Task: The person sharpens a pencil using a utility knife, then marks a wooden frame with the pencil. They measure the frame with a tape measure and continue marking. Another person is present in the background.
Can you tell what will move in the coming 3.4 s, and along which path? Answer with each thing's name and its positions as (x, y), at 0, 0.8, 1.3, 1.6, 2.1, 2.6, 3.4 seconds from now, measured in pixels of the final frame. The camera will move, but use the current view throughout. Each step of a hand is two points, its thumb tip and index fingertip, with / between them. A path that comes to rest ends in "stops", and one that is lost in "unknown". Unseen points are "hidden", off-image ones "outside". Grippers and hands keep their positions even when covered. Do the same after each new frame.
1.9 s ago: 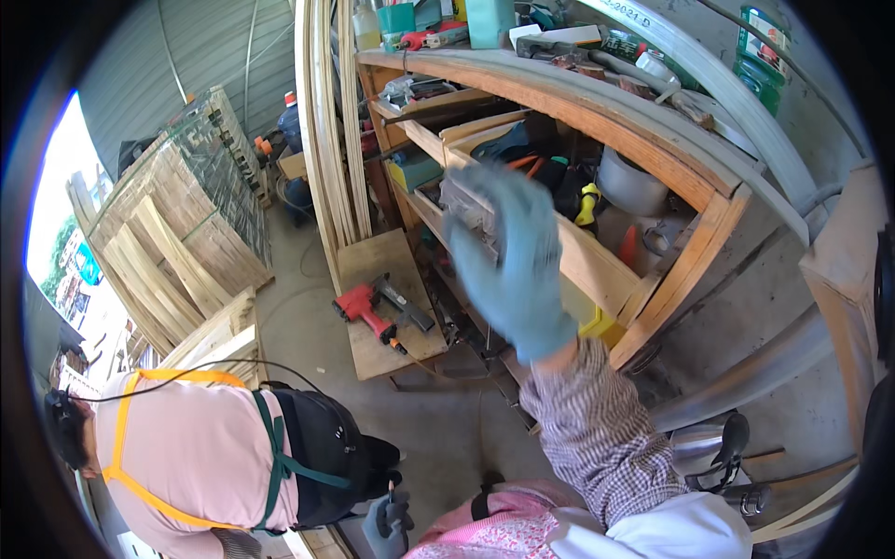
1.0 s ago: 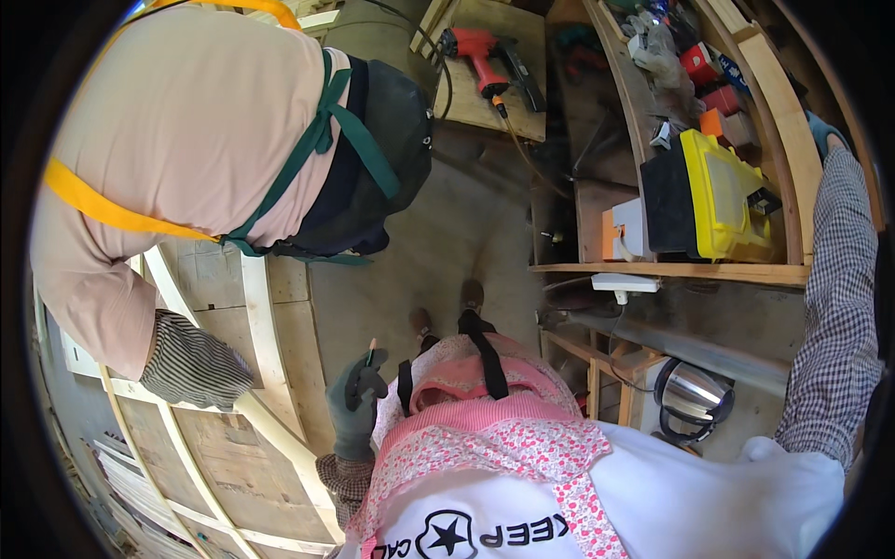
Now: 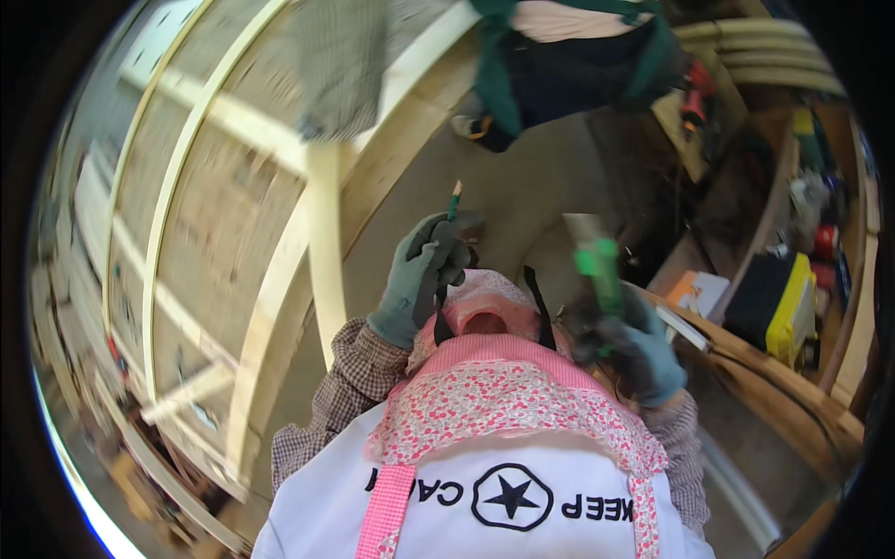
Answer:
short green pencil: (453, 207) (282, 475) (257, 483) (239, 483) (212, 467) (226, 459) (304, 484)
green and black utility knife: (603, 273) (304, 459) (254, 474) (219, 471) (210, 466) (231, 454) (340, 461)
left hand: (447, 228)/(471, 221) (288, 485)/(287, 465) (259, 489)/(259, 476) (240, 488)/(240, 476) (214, 471)/(217, 467) (227, 462)/(231, 461) (306, 488)/(314, 493)
right hand: (603, 323)/(590, 291) (315, 472)/(318, 452) (255, 475)/(270, 474) (225, 478)/(228, 469) (214, 460)/(204, 459) (237, 450)/(226, 445) (347, 473)/(345, 467)

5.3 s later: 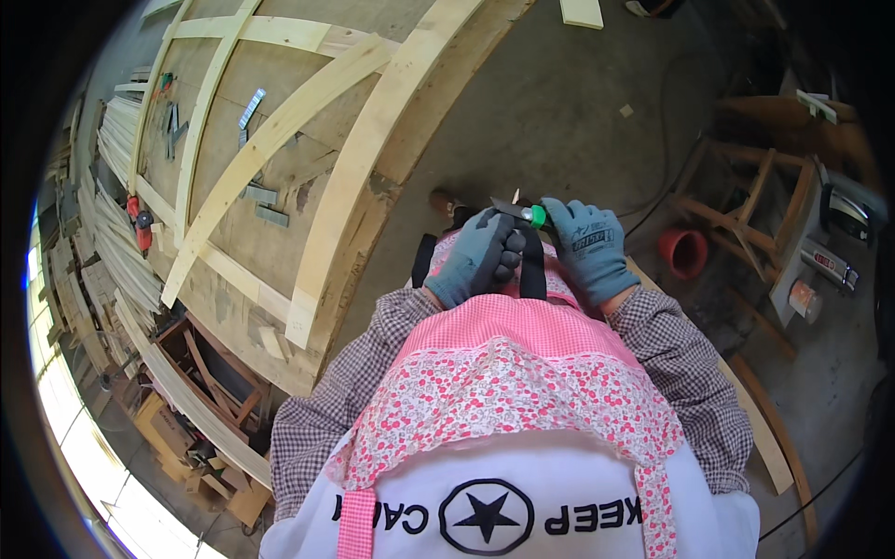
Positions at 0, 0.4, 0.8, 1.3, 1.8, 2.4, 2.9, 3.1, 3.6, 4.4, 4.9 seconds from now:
short green pencil: (513, 203) (509, 202) (497, 208) (511, 213) (504, 203) (501, 208) (497, 208) (493, 211) (490, 210) (500, 203) (496, 204)
green and black utility knife: (540, 215) (535, 215) (586, 187) (567, 186) (525, 217) (532, 204) (528, 207) (557, 189) (580, 183) (521, 215) (521, 216)
left hand: (514, 211)/(529, 219) (510, 215)/(529, 220) (497, 212)/(516, 221) (508, 222)/(523, 230) (498, 215)/(512, 221) (503, 217)/(518, 224) (499, 215)/(515, 225) (495, 213)/(514, 224) stops
right hand: (559, 226)/(550, 202) (554, 224)/(545, 200) (591, 200)/(590, 184) (578, 202)/(578, 187) (545, 226)/(534, 204) (556, 213)/(550, 195) (553, 218)/(546, 198) (567, 203)/(565, 183) (585, 197)/(585, 182) (539, 227)/(530, 203) (539, 228)/(530, 202)

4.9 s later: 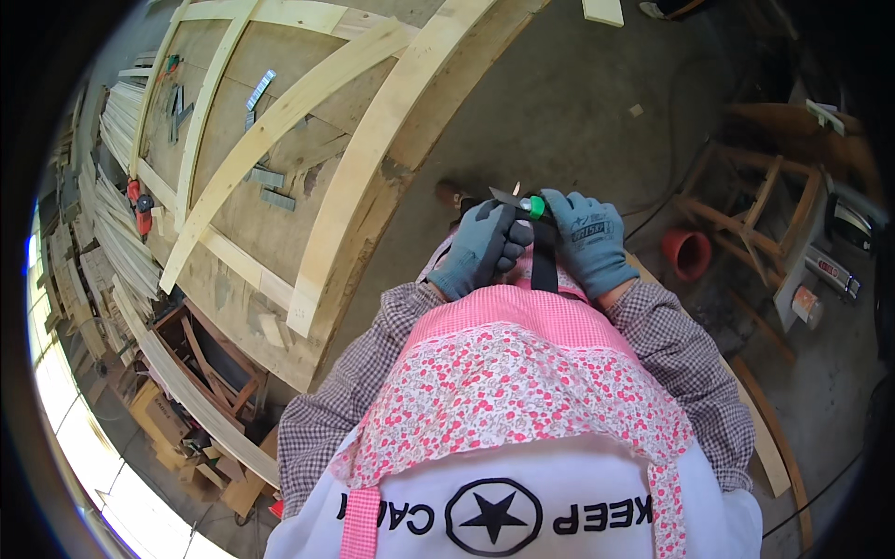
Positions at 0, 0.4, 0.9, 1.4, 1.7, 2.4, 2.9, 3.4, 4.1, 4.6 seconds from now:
short green pencil: (515, 193) (507, 193) (507, 202) (502, 196) (498, 198) (503, 192) (501, 194) (499, 195) (496, 192) (491, 200)
green and black utility knife: (537, 207) (536, 205) (560, 175) (529, 207) (539, 193) (529, 205) (526, 208) (523, 206) (518, 201) (544, 186)
left hand: (511, 203)/(528, 209) (508, 207)/(527, 213) (505, 207)/(522, 214) (498, 203)/(514, 209) (496, 202)/(512, 210) (504, 208)/(517, 210) (498, 204)/(512, 207) (491, 205)/(508, 210) stops
right hand: (555, 220)/(547, 193) (555, 220)/(544, 191) (577, 193)/(572, 170) (549, 219)/(540, 193) (557, 206)/(550, 180) (548, 217)/(539, 191) (545, 218)/(537, 195) (541, 220)/(533, 195) (539, 211)/(529, 189) (561, 198)/(555, 179)

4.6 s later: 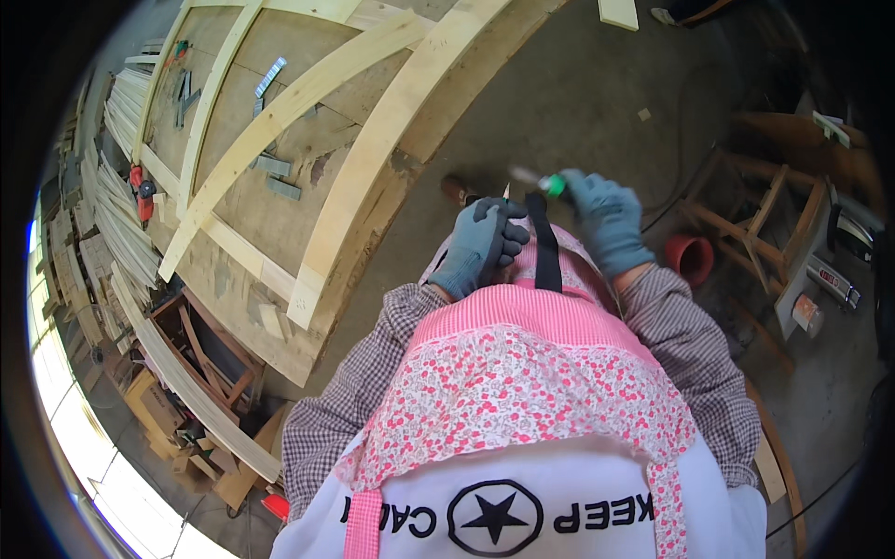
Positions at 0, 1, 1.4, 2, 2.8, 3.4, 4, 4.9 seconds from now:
short green pencil: (505, 196) (505, 199) (506, 198) (464, 193) (491, 216) (484, 213) (496, 203) (495, 212)
green and black utility knife: (557, 184) (564, 184) (574, 168) (510, 189) (586, 191) (571, 214) (522, 226) (553, 225)
left hand: (506, 206)/(522, 209) (502, 200)/(516, 208) (497, 209)/(512, 205) (461, 212)/(474, 198) (493, 234)/(508, 228) (481, 226)/(498, 228) (483, 213)/(498, 219) (490, 216)/(506, 226)
right hand: (574, 197)/(568, 178) (563, 201)/(568, 174) (548, 173)/(542, 168) (518, 201)/(510, 173) (583, 200)/(592, 188) (566, 226)/(572, 213) (528, 244)/(533, 218) (546, 237)/(557, 217)

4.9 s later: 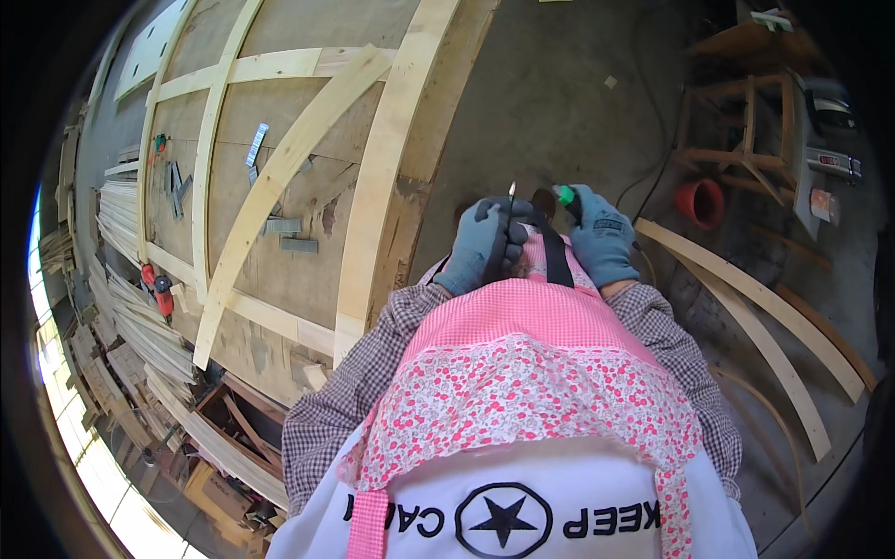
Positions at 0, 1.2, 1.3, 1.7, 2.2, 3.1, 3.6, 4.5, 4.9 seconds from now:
short green pencil: (510, 198) (517, 192) (519, 193) (522, 194) (528, 199) (519, 188) (523, 186) (528, 192) (528, 205)
green and black utility knife: (568, 198) (576, 191) (551, 199) (582, 193) (573, 188) (542, 205) (546, 203) (557, 205) (562, 207)

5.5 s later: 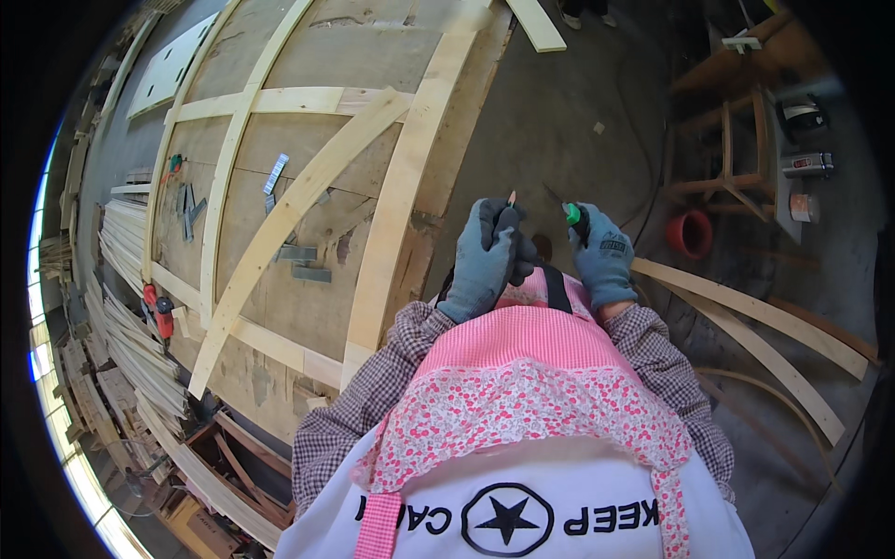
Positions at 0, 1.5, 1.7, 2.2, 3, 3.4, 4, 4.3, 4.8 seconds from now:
short green pencil: (509, 204) (592, 59) (586, 23) hidden hidden outside outside (594, 2) outside
green and black utility knife: (575, 217) (672, 162) (705, 118) hidden hidden hidden hidden hidden hidden
left hand: (514, 213)/(519, 213) (590, 59)/(601, 68) (582, 21)/(592, 26) (531, 1)/(531, 3) outside outside outside outside outside
right hand: (571, 230)/(578, 206) (668, 164)/(666, 167) (708, 112)/(699, 115) unknown

